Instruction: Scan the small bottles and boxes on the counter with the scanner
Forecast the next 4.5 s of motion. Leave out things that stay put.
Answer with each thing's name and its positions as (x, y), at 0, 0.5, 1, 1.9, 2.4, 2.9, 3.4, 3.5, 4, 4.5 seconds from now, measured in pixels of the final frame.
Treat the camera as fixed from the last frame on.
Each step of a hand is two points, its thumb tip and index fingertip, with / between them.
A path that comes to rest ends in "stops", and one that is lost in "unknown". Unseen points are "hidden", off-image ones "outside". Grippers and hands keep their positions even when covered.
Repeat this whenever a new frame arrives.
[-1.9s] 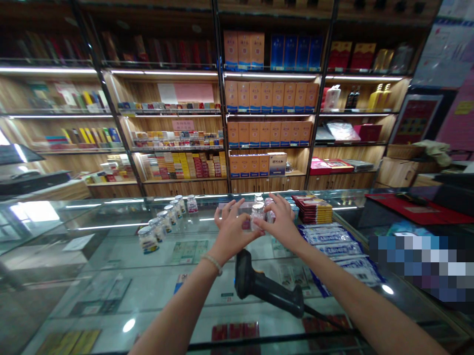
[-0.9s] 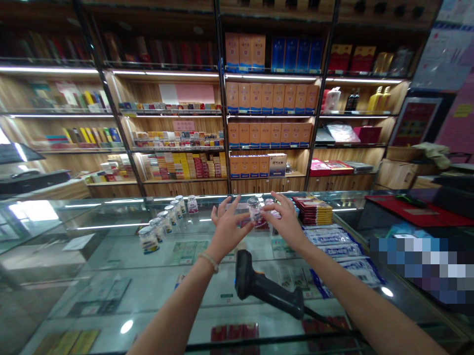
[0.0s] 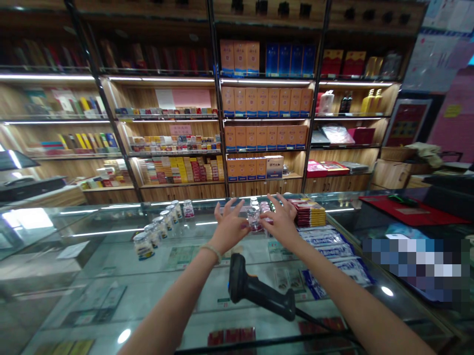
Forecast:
left hand: (250, 228)/(250, 228) (250, 234)/(249, 236) (247, 235)/(244, 230) (253, 230)/(252, 217) (252, 226)/(252, 214) (253, 225)/(253, 212) (252, 224)/(252, 212) (252, 225)/(253, 211) (248, 226)/(248, 203) (230, 220)/(229, 200)
right hand: (259, 220)/(259, 219) (259, 230)/(261, 229) (261, 229)/(262, 224) (259, 230)/(258, 216) (257, 228)/(258, 214) (255, 227)/(257, 211) (254, 226)/(257, 210) (254, 226)/(257, 209) (254, 229)/(256, 206) (249, 221)/(249, 202)

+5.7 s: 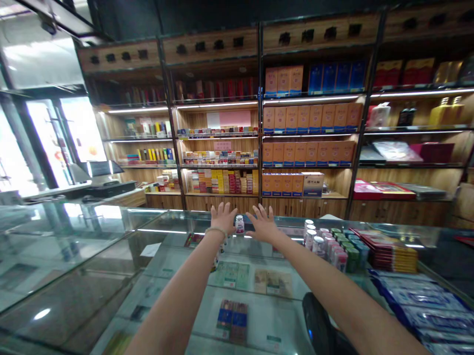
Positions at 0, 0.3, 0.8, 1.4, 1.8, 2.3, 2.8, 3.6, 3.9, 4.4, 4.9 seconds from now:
small white bottle with magenta label: (240, 225) (240, 225) (240, 224) (245, 231) (257, 240) (272, 249) (282, 255) (312, 246) (313, 249) (318, 252) (317, 248)
left hand: (235, 229)/(237, 210) (235, 228)/(236, 215) (236, 227)/(236, 221) (244, 232)/(242, 228) (253, 242)/(251, 239) (269, 252)/(266, 252) (278, 257)/(276, 258) (305, 239)/(303, 242) (307, 245)/(306, 246) (310, 248)/(309, 244) (321, 265)/(310, 256)
right hand: (246, 232)/(247, 213) (240, 229)/(244, 214) (240, 228)/(243, 223) (248, 232)/(249, 231) (259, 241)/(260, 239) (274, 252)/(275, 249) (285, 256)/(286, 254) (318, 240)/(317, 241) (319, 246)/(317, 243) (322, 249)/(321, 243) (321, 246)/(326, 243)

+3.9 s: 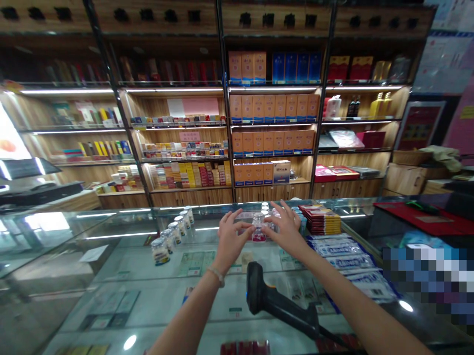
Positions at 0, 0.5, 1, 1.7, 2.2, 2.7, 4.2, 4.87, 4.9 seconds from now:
black handheld barcode scanner: (272, 300) (272, 300) (272, 300) (272, 300) (272, 300) (272, 300) (272, 300) (271, 289) (271, 289)
left hand: (252, 227)/(252, 228) (254, 229)/(254, 226) (263, 242)/(255, 236) (254, 235)/(253, 231) (246, 229)/(247, 232) (252, 238)/(244, 215) (249, 236)/(245, 221) stops
right hand: (262, 226)/(263, 224) (263, 229)/(265, 224) (263, 226)/(268, 222) (272, 224)/(267, 212) (271, 227)/(267, 217) (271, 228)/(268, 219) (261, 311)/(270, 261) (264, 307)/(271, 289) (264, 306)/(271, 289)

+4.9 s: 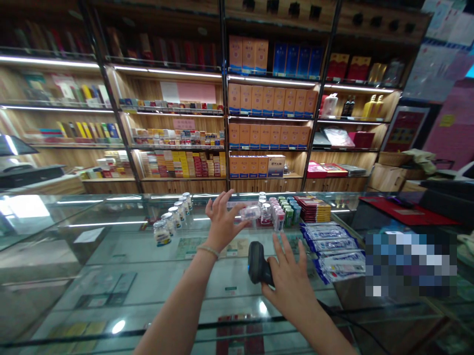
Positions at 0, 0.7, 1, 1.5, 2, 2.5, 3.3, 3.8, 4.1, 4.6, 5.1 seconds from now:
small white bottle with magenta label: (250, 214) (250, 211) (248, 210) (247, 209) (245, 208) (244, 207) (244, 208) (245, 208) (249, 210) (254, 213) (260, 216)
black handheld barcode scanner: (264, 270) (292, 263) (283, 265) (285, 264) (270, 258) (261, 264) (258, 273) (264, 278) stops
left hand: (248, 221)/(244, 208) (247, 219)/(242, 207) (245, 217)/(241, 206) (245, 217)/(240, 206) (243, 215)/(237, 204) (242, 214)/(236, 204) (242, 215)/(237, 204) (243, 215)/(238, 205) (247, 217)/(242, 206) (254, 220)/(248, 207) (260, 227)/(254, 209)
right hand: (261, 280)/(268, 266) (290, 276)/(281, 258) (279, 283)/(273, 260) (283, 280)/(277, 259) (277, 270)/(272, 254) (263, 274)/(263, 255) (256, 297)/(253, 258) (254, 292)/(255, 246) (267, 240)/(270, 215) (265, 212)/(268, 210) (270, 212)/(273, 209)

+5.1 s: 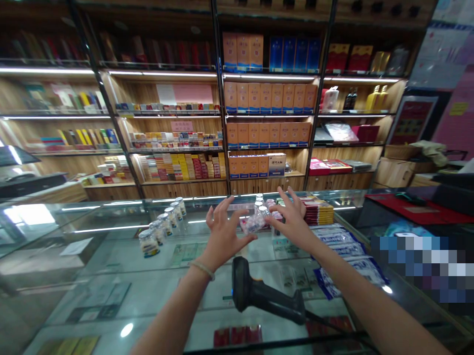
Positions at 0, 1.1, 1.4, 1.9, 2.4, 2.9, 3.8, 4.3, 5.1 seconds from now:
small white bottle with magenta label: (254, 222) (257, 221) (257, 221) (259, 225) (263, 224) (263, 228) (264, 224) (263, 221) (264, 220)
left hand: (254, 235)/(247, 214) (257, 235)/(248, 229) (257, 236)/(247, 231) (252, 232)/(252, 232) (258, 232)/(255, 234) (259, 236)/(256, 236) (260, 233)/(260, 216) (261, 229)/(260, 213) (263, 228)/(261, 213)
right hand: (265, 217)/(268, 214) (266, 219)/(268, 217) (259, 227)/(263, 224) (261, 224)/(262, 222) (265, 227)/(267, 223) (267, 228)/(269, 223) (269, 230)/(268, 217) (266, 228)/(268, 213) (265, 228)/(268, 212)

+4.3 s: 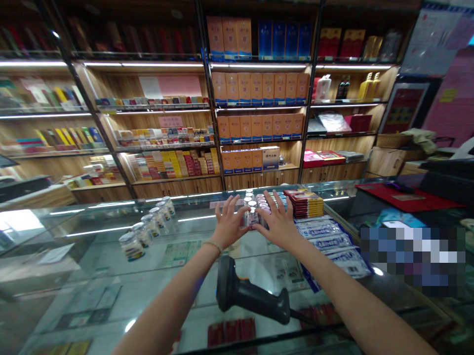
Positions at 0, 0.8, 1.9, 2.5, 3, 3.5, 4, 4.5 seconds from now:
left hand: (250, 226)/(249, 210) (252, 225)/(249, 210) (234, 228)/(231, 204) (209, 232)/(209, 211) (155, 247)/(152, 224) (125, 258)/(107, 236) (128, 265)/(113, 249) (129, 265)/(125, 261)
right hand: (254, 225)/(255, 210) (253, 225)/(256, 209) (249, 229)/(250, 206) (235, 227)/(234, 207) (185, 239)/(186, 215) (145, 255)/(142, 227) (137, 257)/(129, 238) (140, 259)/(130, 242)

